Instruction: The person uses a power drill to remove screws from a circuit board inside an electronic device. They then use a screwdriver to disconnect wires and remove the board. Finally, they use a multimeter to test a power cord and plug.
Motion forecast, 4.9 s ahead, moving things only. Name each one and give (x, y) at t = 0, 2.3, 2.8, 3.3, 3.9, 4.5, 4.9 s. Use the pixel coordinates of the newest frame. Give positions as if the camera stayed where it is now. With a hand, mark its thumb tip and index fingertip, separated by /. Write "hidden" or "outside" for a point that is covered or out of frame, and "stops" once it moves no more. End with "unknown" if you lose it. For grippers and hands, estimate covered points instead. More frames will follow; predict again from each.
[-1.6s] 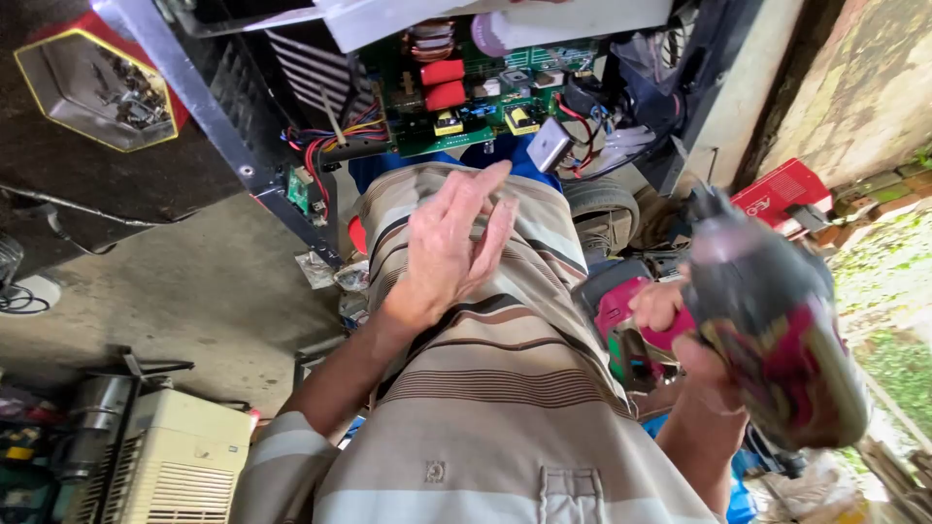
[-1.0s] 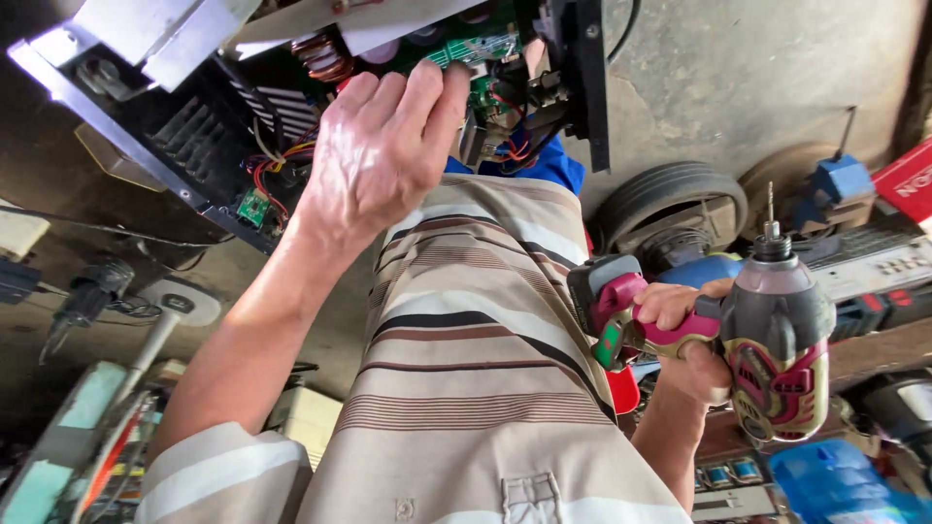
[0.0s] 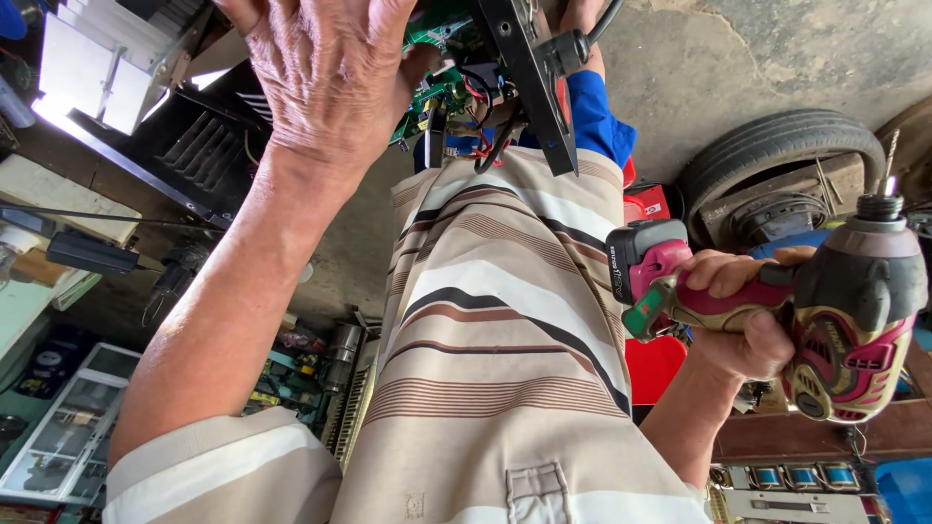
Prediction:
pink and black cordless drill: (801, 306) (790, 279) (777, 276) (777, 274) (693, 180) (543, 101) (489, 16)
open black electronic device with circuit board: (320, 87) (337, 97) (334, 96) (331, 95) (319, 94) stops
left hand: (417, 43)/outside (396, 2)/outside unknown
right hand: (755, 319)/(782, 259) (776, 288)/(789, 223) (759, 287)/(780, 219) (752, 290)/(767, 231) (664, 186)/(641, 188) (542, 89)/(525, 77) (578, 119)/(574, 104)

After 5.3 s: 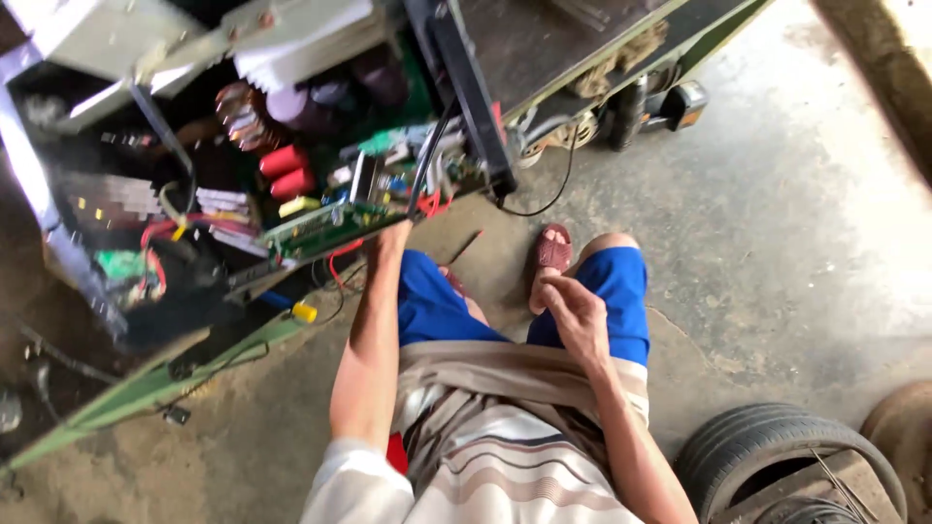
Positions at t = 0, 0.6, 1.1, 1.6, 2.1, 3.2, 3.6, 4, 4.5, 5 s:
metal tweezers: hidden outside outside (307, 77) (307, 99) (324, 107) stops
left hand: (463, 171)/(463, 158) (461, 303)/(462, 301) (341, 266)/(352, 253) (331, 167)/(285, 134) (334, 180)/(308, 148) (334, 185)/(311, 150) (340, 189)/(316, 153) (347, 190)/(319, 154) (352, 193)/(319, 154) (355, 194)/(316, 153)
right hand: (544, 288)/(539, 279) outside outside (296, 85)/(297, 73) (298, 93)/(304, 104) (314, 103)/(326, 117) (316, 105)/(327, 117) (312, 101)/(327, 116) (315, 102)/(331, 117) (307, 98)/(329, 115)

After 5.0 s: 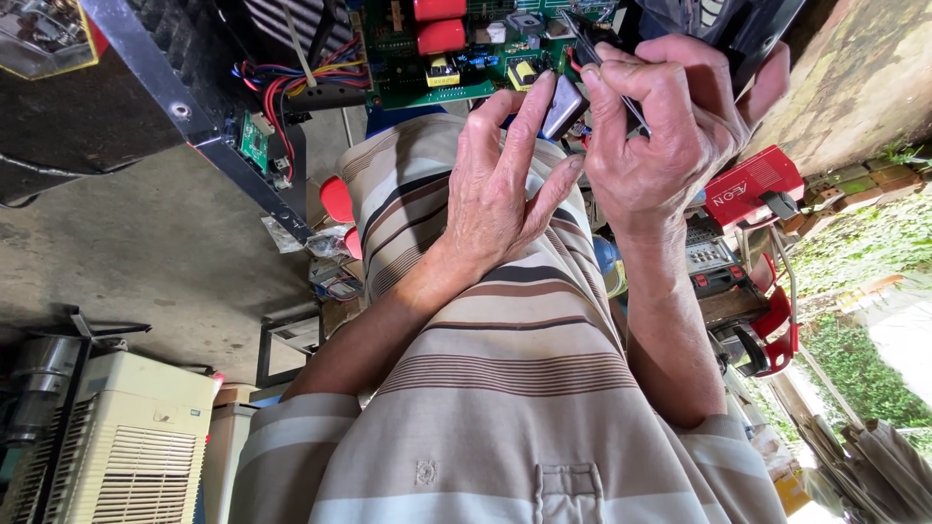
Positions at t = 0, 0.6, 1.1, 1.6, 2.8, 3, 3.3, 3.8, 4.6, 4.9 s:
metal tweezers: (603, 70) (637, 99) (779, 37) hidden (664, 97) (622, 51) (595, 27) stops
left hand: (577, 162)/(543, 81) (553, 197)/(526, 125) (212, 174)/(214, 155) (171, 81)/(146, 70) (566, 139)/(552, 120) (564, 137)/(533, 98) (567, 139)/(525, 90) (565, 136)/(521, 88) stops
right hand: (594, 53)/(602, 82) (620, 80)/(640, 87) (837, 167)/(793, 112) (826, 207)/(829, 224) (635, 90)/(630, 83) (601, 45)/(602, 36) (597, 32)/(598, 21) stops

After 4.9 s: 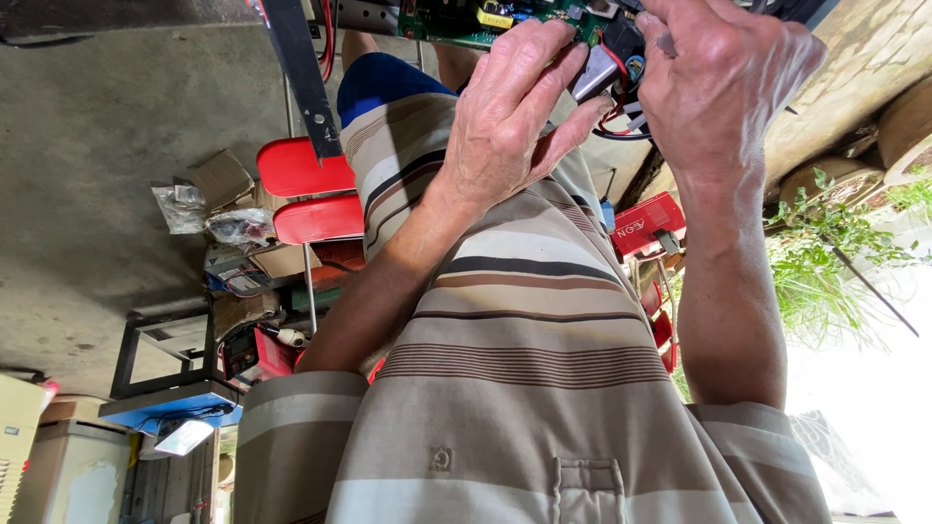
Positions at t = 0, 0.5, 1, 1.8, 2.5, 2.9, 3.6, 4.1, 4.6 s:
metal tweezers: (641, 15) (642, 18) (642, 20) (642, 21) (638, 23) (631, 24) (626, 16) (676, 19) hidden
left hand: (606, 103)/(579, 48) (606, 103)/(579, 51) (605, 102)/(578, 49) (601, 104)/(570, 50) (602, 106)/(570, 51) (598, 100)/(568, 48) (600, 100)/(572, 47) (607, 116)/(592, 56) (431, 200)/(343, 158)
right hand: (645, 19)/(646, 6) (645, 20)/(647, 15) (641, 11)/(664, 38) (630, 10)/(658, 33) (626, 20)/(636, 3) outside/(634, 15) outside/(630, 8) (649, 26)/outside (696, 178)/(727, 139)

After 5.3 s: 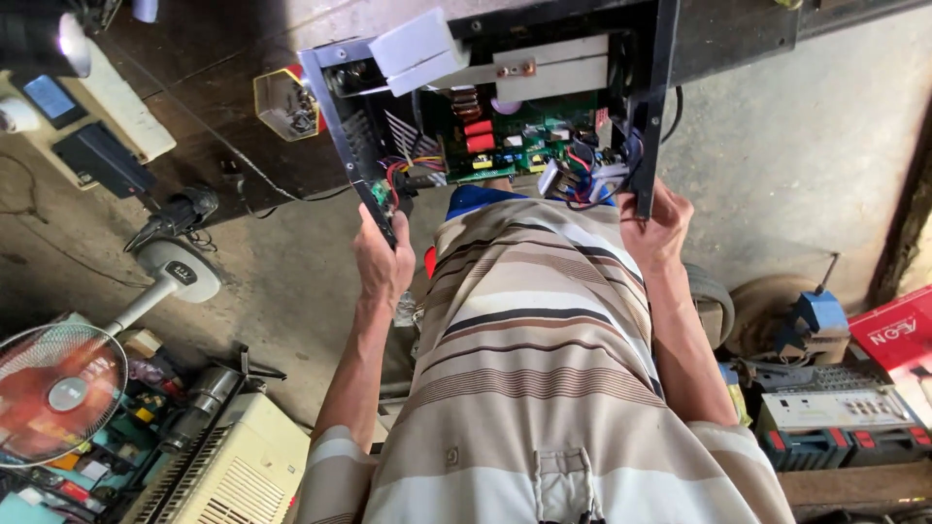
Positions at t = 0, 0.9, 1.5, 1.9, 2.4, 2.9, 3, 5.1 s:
open black electronic device with circuit board: (495, 109) (501, 113) (491, 86) (467, 62) (501, 126) (502, 109) (523, 103) (499, 66)
left hand: (399, 213)/(391, 212) (545, 193)/(561, 113) (552, 157)/(551, 78) (545, 143)/(524, 96) (577, 201)/(525, 183) (537, 160)/(515, 128) (567, 169)/(523, 135) (513, 103)/(520, 108)
right hand: (632, 191)/(631, 206) (669, 182)/(670, 217) (688, 141)/(704, 106) (617, 100)/(626, 103) (619, 136)/(631, 151) (655, 145)/(659, 162) (673, 157)/(684, 174) unknown

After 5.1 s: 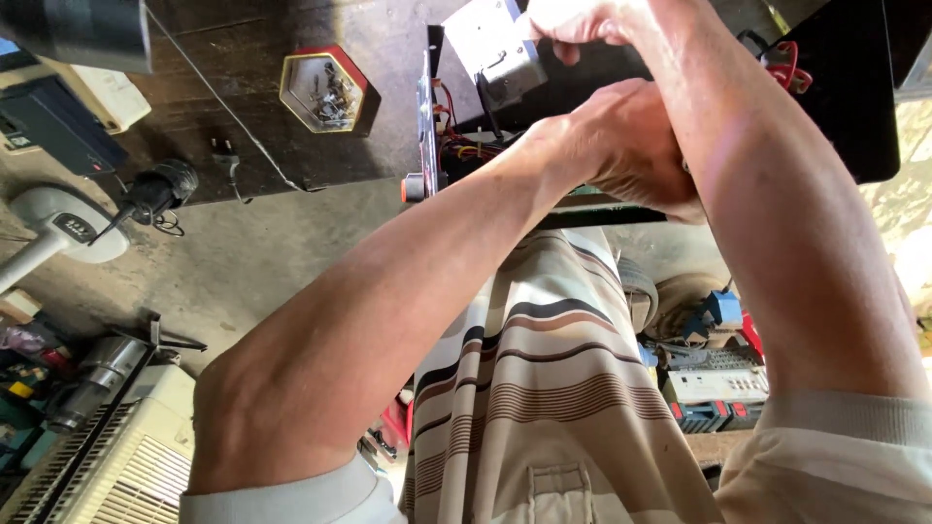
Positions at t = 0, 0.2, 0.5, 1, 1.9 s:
open black electronic device with circuit board: (641, 138) (632, 111) (632, 96) (658, 98) (651, 120)
left hand: (672, 189)/(675, 194) (676, 174)/(678, 172) (693, 113)/(715, 105) (726, 82)/(725, 45) (692, 65)/(689, 84)

